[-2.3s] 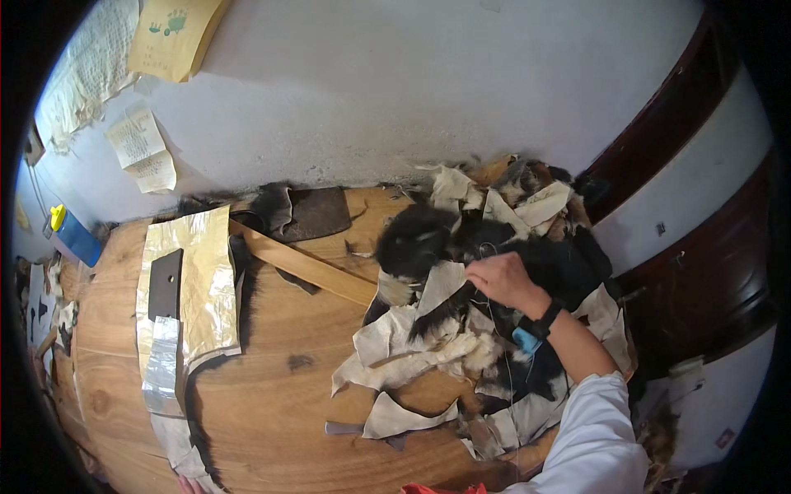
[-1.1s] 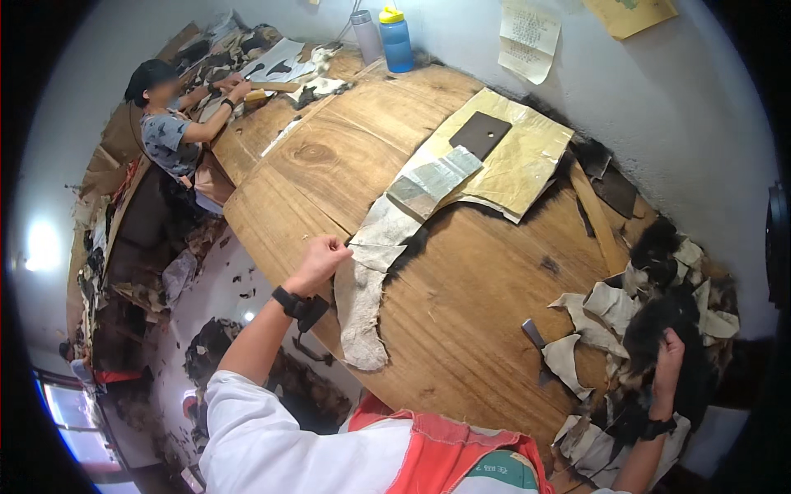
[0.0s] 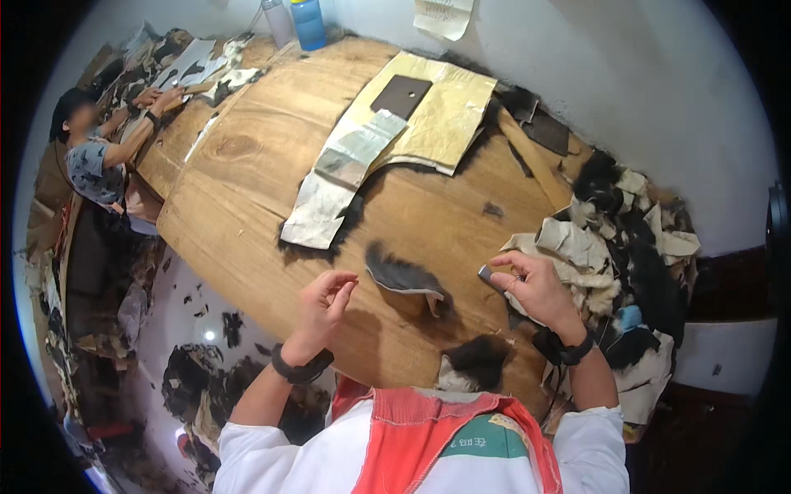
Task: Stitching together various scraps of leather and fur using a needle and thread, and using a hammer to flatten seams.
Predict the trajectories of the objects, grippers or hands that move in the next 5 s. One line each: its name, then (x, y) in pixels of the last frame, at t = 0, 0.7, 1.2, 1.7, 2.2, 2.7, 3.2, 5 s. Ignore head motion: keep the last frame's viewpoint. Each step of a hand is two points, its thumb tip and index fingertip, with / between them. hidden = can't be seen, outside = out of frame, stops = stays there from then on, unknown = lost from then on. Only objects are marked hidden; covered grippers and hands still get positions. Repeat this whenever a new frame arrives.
oblong pale-backed fur scrap: (405, 279) (375, 312) (324, 274) (321, 272) (321, 272) (330, 275) (314, 268) (325, 265)
yellow pattern template: (408, 121) (408, 121) (408, 121) (408, 121) (404, 133) (385, 145) (402, 125) (402, 125)
needle with white thread: hidden hidden (449, 286) (442, 270) (435, 254) (427, 237) hidden (411, 261)
left hand: (354, 289)/(357, 276) (339, 298)/(341, 297) (298, 260)/(295, 249) (295, 259)/(287, 226) (300, 261)/(302, 231) (287, 253)/(290, 232) (282, 253)/(290, 240) (322, 250)/(322, 241)
right hand: (498, 277)/(498, 265) (426, 316)/(427, 320) (358, 268)/(371, 263) (377, 213)/(389, 212) (351, 207)/(352, 201) (347, 240)/(334, 235) (335, 260)/(347, 262) (334, 251)/(339, 248)

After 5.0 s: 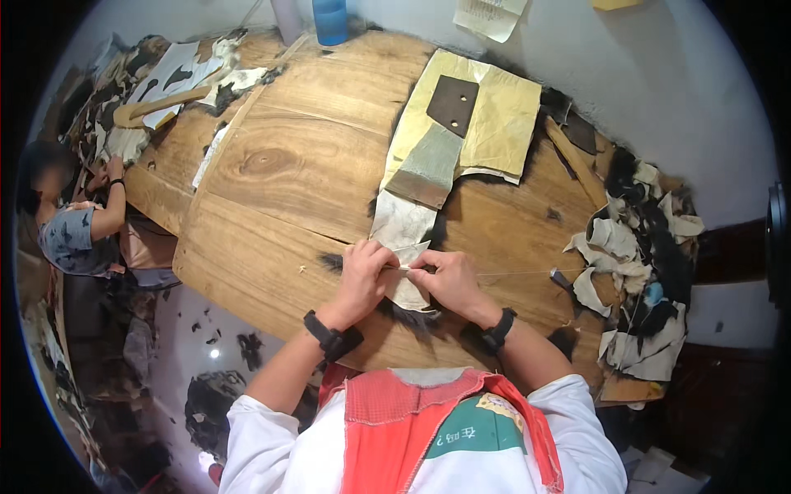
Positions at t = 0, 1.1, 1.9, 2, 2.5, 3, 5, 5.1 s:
needle with white thread: (494, 274) (518, 261) (508, 270) (511, 270) (447, 322) (523, 314) (383, 333) (381, 336)
right hand: (412, 274)/(414, 269) (410, 273)/(414, 249) (414, 282)/(413, 275) (413, 279)/(412, 274) (472, 347)/(470, 349) (638, 383)/(637, 393) (376, 368)/(381, 361) (375, 373)/(380, 366)

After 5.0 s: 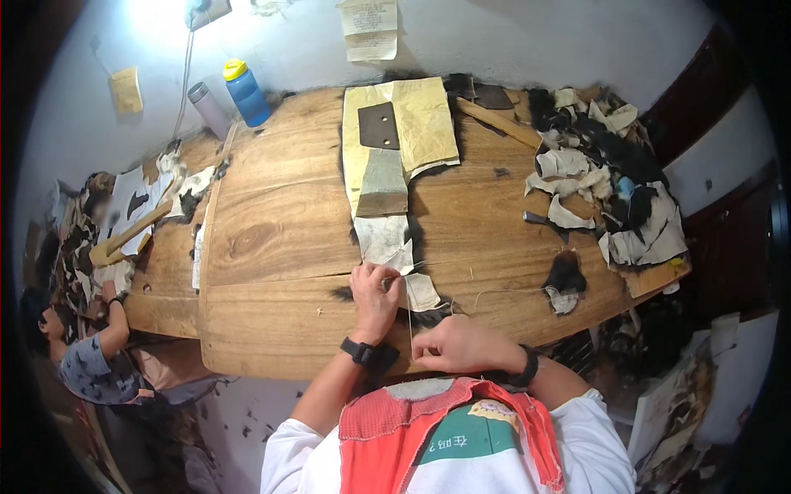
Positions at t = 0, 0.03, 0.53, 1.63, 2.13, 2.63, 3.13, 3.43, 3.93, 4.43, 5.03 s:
needle with white thread: (410, 331) (410, 334) (418, 294) (413, 301) (415, 290) (419, 328) (416, 294) (413, 298) (426, 297) (408, 281) (426, 313)
left hand: (398, 279)/(396, 276) (397, 279)/(395, 277) (402, 271)/(399, 273) (401, 277)/(403, 272) (398, 291)/(411, 280) (392, 277)/(395, 273) (402, 291)/(407, 281) (397, 282)/(396, 279) (390, 276)/(390, 275) (404, 294)/(412, 283) (395, 280)/(395, 277)
right hand: (420, 362)/(421, 356) (421, 367)/(422, 361) (420, 296)/(421, 293) (421, 313)/(426, 311) (422, 294)/(420, 293) (434, 344)/(433, 340) (417, 296)/(418, 298) (416, 300)/(418, 298) (442, 314)/(448, 311) (416, 284)/(416, 288) (435, 329)/(441, 327)

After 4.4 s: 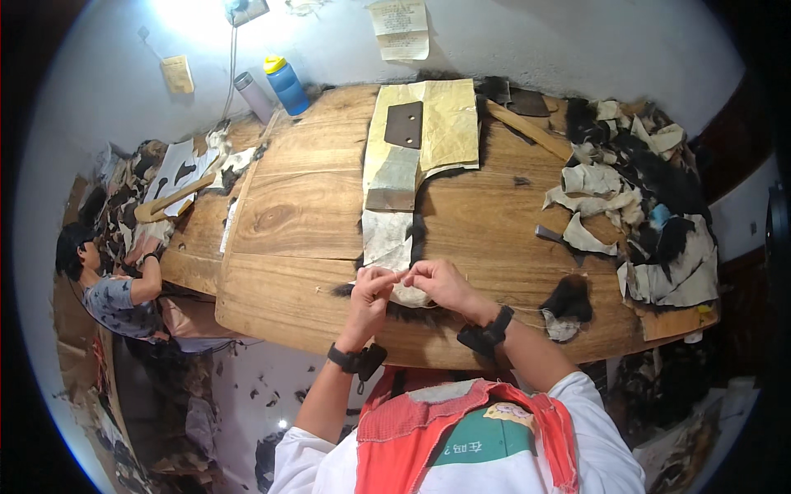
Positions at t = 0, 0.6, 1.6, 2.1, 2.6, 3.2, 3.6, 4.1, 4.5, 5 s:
oblong pale-backed fur scrap: (407, 294) (410, 289) (403, 289) (392, 293) (392, 294) (394, 295) (398, 292) (402, 293) (389, 290) (391, 294)
needle with white thread: (403, 277) (410, 310) (545, 295) (524, 302) (511, 296) (512, 295) (521, 289) (525, 287) (522, 288) (507, 285)
left hand: (396, 288)/(406, 279) (396, 274)/(397, 271) (361, 288)/(355, 279) (380, 288)/(374, 277) (376, 289)/(370, 275) (375, 278)/(376, 273) stops
right hand: (409, 281)/(411, 284) (414, 327)/(422, 327) (679, 186)/(673, 165) (392, 287)/(393, 266) (396, 289)/(397, 271) (392, 280)/(396, 274) (389, 269)/(386, 267) (387, 267)/(387, 260) (383, 277)/(386, 256) (381, 285)/(379, 279)

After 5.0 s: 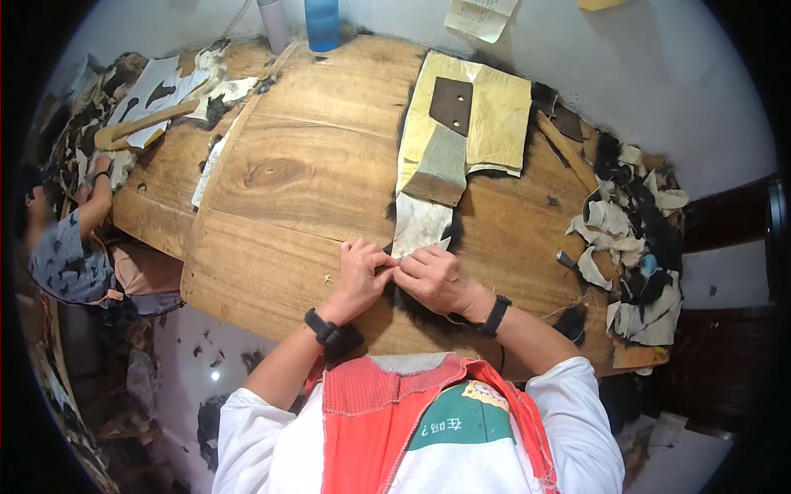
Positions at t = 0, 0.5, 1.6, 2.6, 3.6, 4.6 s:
oblong pale-backed fur scrap: (410, 293) (429, 288) (415, 279) (433, 286) stops
needle with white thread: (544, 311) (443, 311) (409, 272) (391, 324) (400, 317) (388, 337)
right hand: (404, 282)/(405, 276) (473, 342)/(472, 345) (415, 282)/(427, 283) (381, 382)/(388, 381) (400, 362)/(412, 363) (377, 392)/(383, 388)

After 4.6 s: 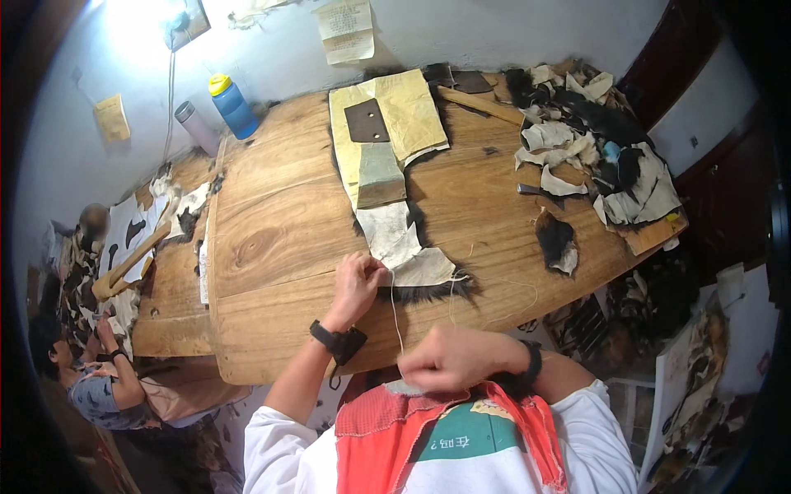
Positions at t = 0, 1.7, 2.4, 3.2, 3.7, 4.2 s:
oblong pale-backed fur scrap: (420, 268) (437, 274) stops
large stitched fur panel: (388, 232) (407, 215) stops
needle with white thread: (397, 321) (631, 285) (584, 132) (614, 192) (603, 185) (613, 169)
left hand: (385, 276)/(384, 272) (403, 263)/(397, 234) (411, 266)/(388, 241) (392, 271)/(369, 241) (388, 272)/(365, 240) (439, 277)/(405, 253)
right hand: (410, 372)/(416, 369) (666, 227)/(667, 228) (548, 97)/(548, 97) (624, 179)/(624, 181) (610, 154)/(609, 155) (489, 176)/(475, 166)

